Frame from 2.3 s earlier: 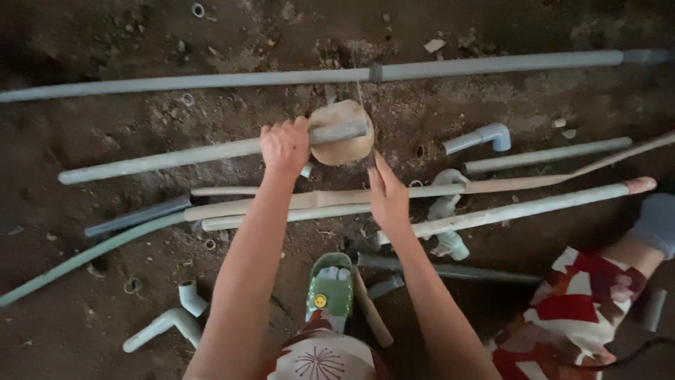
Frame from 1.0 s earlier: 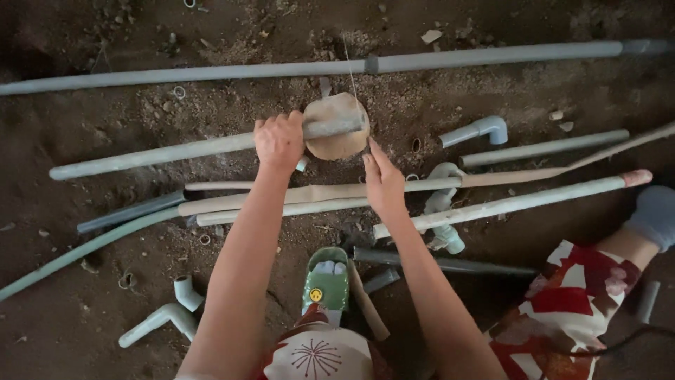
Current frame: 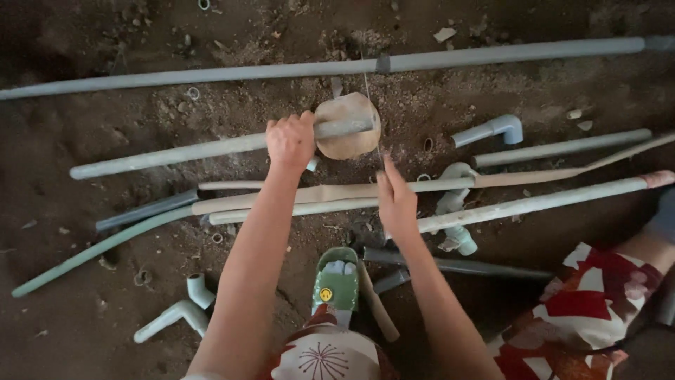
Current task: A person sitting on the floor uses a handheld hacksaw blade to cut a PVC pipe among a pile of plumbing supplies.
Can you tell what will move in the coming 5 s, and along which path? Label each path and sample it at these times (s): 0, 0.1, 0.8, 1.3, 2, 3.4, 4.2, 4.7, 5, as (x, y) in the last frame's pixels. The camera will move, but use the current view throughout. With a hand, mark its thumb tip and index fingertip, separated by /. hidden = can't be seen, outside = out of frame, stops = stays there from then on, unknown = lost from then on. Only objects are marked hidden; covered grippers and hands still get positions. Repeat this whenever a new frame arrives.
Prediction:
hacksaw blade: (372, 114) (374, 132) (383, 163) (384, 166) (369, 101) (381, 105) (381, 160) (373, 112) (379, 156)
left hand: (308, 120)/(306, 128) (308, 119)/(305, 129) (306, 125)/(308, 123) (303, 126)/(304, 124) (304, 129)/(306, 130) (365, 130)/(347, 121) stops
right hand: (380, 179)/(386, 160) (384, 197)/(389, 179) (391, 221)/(397, 202) (398, 221)/(400, 203) (377, 161)/(383, 146) (390, 173)/(391, 154) (390, 213)/(393, 194) (379, 165)/(383, 149) (388, 210)/(391, 193)

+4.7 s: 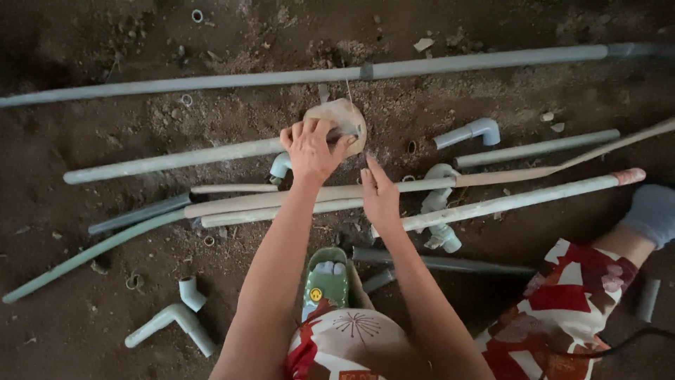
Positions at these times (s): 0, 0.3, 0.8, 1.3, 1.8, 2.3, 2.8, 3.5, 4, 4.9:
hacksaw blade: (356, 122) (364, 164) (362, 154) (355, 130) (351, 111) (352, 118) (363, 147) (355, 118) (361, 144) (358, 132)
right hand: (364, 172)/(368, 157) (376, 215)/(378, 199) (372, 207)/(373, 189) (364, 185)/(369, 168) (362, 172)/(368, 157) (364, 175)/(368, 154) (373, 199)/(375, 181) (364, 176)/(368, 157) (371, 198)/(375, 177) (372, 189)/(374, 169)

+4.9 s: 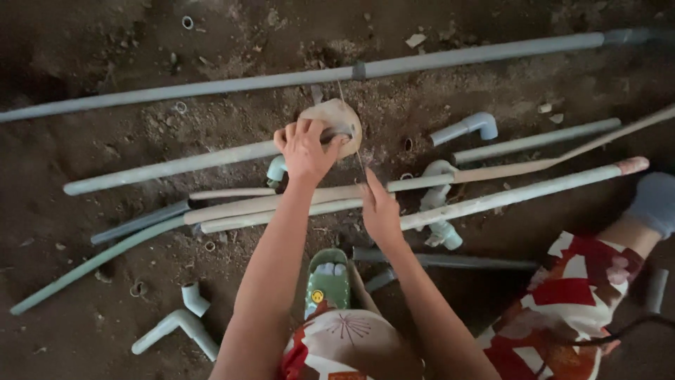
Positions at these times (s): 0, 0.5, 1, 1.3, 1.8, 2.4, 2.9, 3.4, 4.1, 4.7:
hacksaw blade: (352, 133) (345, 114) (345, 113) (359, 152) (352, 130) (350, 128) (366, 164) (491, 170) (554, 160) (376, 143)
white PVC pipe with reddish end: (512, 196) (512, 196) (512, 196) (512, 196) (512, 196) (512, 196) (512, 196) (512, 196) (553, 179) (565, 164)
left hand: (340, 138)/(324, 134) (341, 135)/(325, 130) (338, 135)/(324, 128) (341, 132)/(326, 129) (341, 134)/(324, 127) (338, 134)/(323, 126) (339, 134)/(322, 127) (333, 129)/(319, 118) (336, 132)/(317, 123) (334, 136)/(319, 125)
right hand: (369, 190)/(370, 169) (361, 173)/(365, 154) (359, 171)/(363, 153) (374, 207)/(372, 185) (366, 188)/(370, 166) (366, 186)/(369, 166) (371, 207)/(379, 194) (471, 195)/(471, 197) (517, 174)/(557, 175) (387, 203)/(389, 183)

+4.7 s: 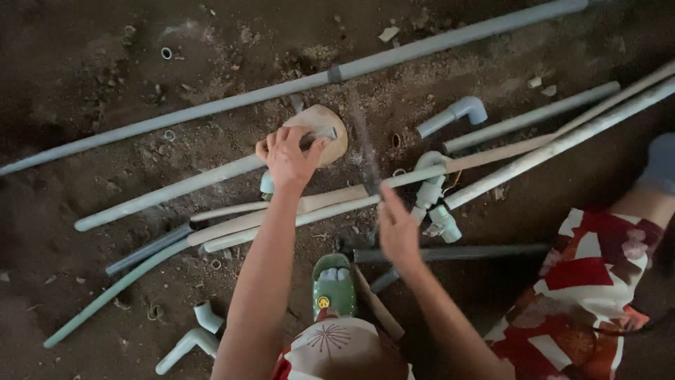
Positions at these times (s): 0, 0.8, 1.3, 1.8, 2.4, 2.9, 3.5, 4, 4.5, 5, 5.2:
hacksaw blade: (365, 142) (334, 132) (351, 163) (325, 112) (323, 110) (323, 114) (331, 120) (342, 156) (344, 154) (338, 142) (326, 114)
right hand: (381, 201)/(383, 181) (355, 185)/(354, 167) (371, 209)/(372, 194) (344, 166)/(347, 148) (346, 165)/(348, 148) (343, 167)/(344, 147) (349, 174)/(352, 155) (362, 211)/(363, 189) (365, 203)/(364, 183) (356, 191)/(357, 170) (346, 165)/(348, 146)

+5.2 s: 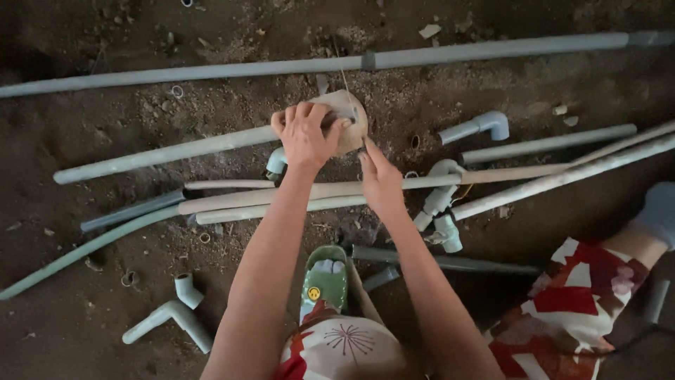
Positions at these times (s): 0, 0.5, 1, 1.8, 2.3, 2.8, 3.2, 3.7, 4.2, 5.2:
hacksaw blade: (351, 102) (361, 134) (364, 148) (359, 123) (365, 148) (366, 150) (365, 153) (364, 142) (352, 100) (371, 159)
left hand: (340, 120)/(326, 117) (342, 128)/(330, 120) (341, 122)/(325, 126) (341, 123)/(330, 115) (344, 122)/(332, 115) (346, 128)/(336, 116) (348, 129)/(330, 124) (349, 131)/(336, 120) (346, 129)/(329, 123) (351, 130)/(337, 118)
right hand: (364, 159)/(367, 139) (372, 190)/(373, 171) (376, 204)/(379, 185) (371, 175)/(376, 158) (379, 203)/(380, 182) (381, 207)/(383, 188) (379, 210)/(381, 190) (375, 195)/(377, 176) (363, 163)/(367, 144) (383, 215)/(386, 196)

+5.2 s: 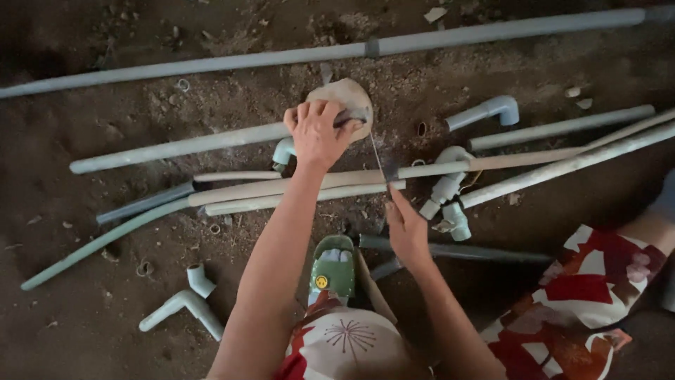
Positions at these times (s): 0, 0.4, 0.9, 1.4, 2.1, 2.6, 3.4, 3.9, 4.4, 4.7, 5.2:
hacksaw blade: (377, 152) (361, 109) (362, 106) (371, 148) (364, 125) (356, 94) (361, 108) (355, 93) (371, 138) (360, 92) (360, 96)
right hand: (389, 209)/(393, 189) (374, 169)/(378, 148) (374, 164)/(378, 142) (385, 205)/(387, 183) (376, 183)/(378, 162) (370, 159)/(375, 138) (373, 168)/(377, 146) (369, 156)/(373, 136) (382, 194)/(386, 172) (373, 161)/(380, 138) (374, 158)/(380, 135)

